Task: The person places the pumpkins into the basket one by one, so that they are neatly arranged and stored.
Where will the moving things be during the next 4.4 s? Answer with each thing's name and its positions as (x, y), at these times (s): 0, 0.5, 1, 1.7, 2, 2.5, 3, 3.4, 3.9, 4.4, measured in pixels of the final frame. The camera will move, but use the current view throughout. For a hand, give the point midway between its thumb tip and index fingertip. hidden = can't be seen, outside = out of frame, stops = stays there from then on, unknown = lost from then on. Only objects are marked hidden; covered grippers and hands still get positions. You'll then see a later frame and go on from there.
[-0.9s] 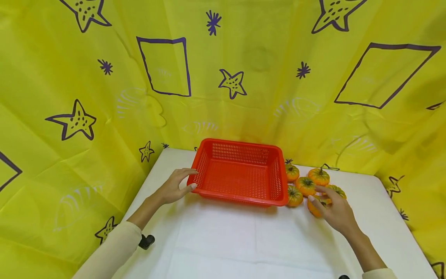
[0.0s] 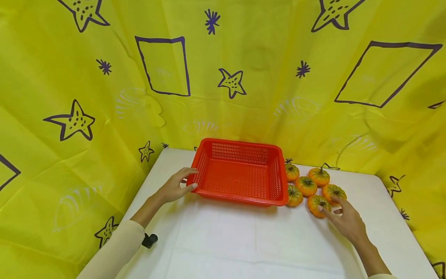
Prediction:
small orange pumpkin: (318, 206) (319, 206) (319, 206) (318, 206) (319, 206) (318, 206) (319, 206) (320, 205) (313, 194) (301, 187)
right hand: (330, 203) (325, 205) (324, 207) (325, 207) (324, 207) (324, 208) (325, 208) (327, 206) (320, 195) (308, 188)

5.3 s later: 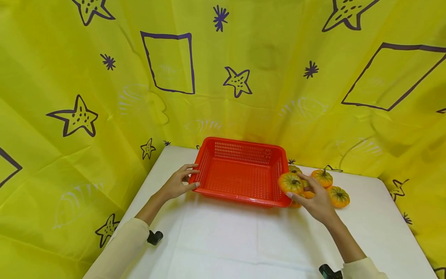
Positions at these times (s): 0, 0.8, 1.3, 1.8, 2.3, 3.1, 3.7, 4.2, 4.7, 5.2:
small orange pumpkin: (291, 184) (279, 182) (273, 181) (268, 179) (264, 178) (258, 178) (253, 176) (249, 175) (246, 173) (243, 170)
right hand: (297, 184) (286, 182) (279, 181) (275, 179) (270, 178) (263, 177) (258, 176) (254, 174) (250, 172) (248, 170)

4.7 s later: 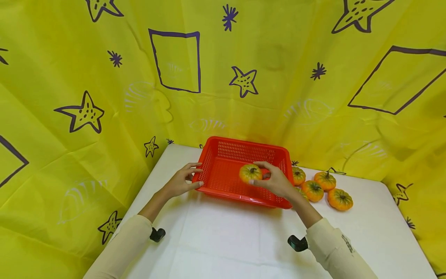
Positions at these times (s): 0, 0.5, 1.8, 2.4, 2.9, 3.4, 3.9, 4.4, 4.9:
small orange pumpkin: (250, 174) (248, 171) (237, 161) (231, 159) (228, 160) (226, 164) (223, 167) (221, 170) (220, 172)
right hand: (255, 173) (252, 170) (241, 160) (234, 158) (232, 159) (230, 163) (228, 166) (224, 169) (223, 171)

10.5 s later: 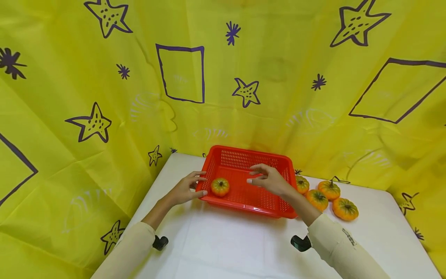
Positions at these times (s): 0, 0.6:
right hand: (251, 176) (267, 183)

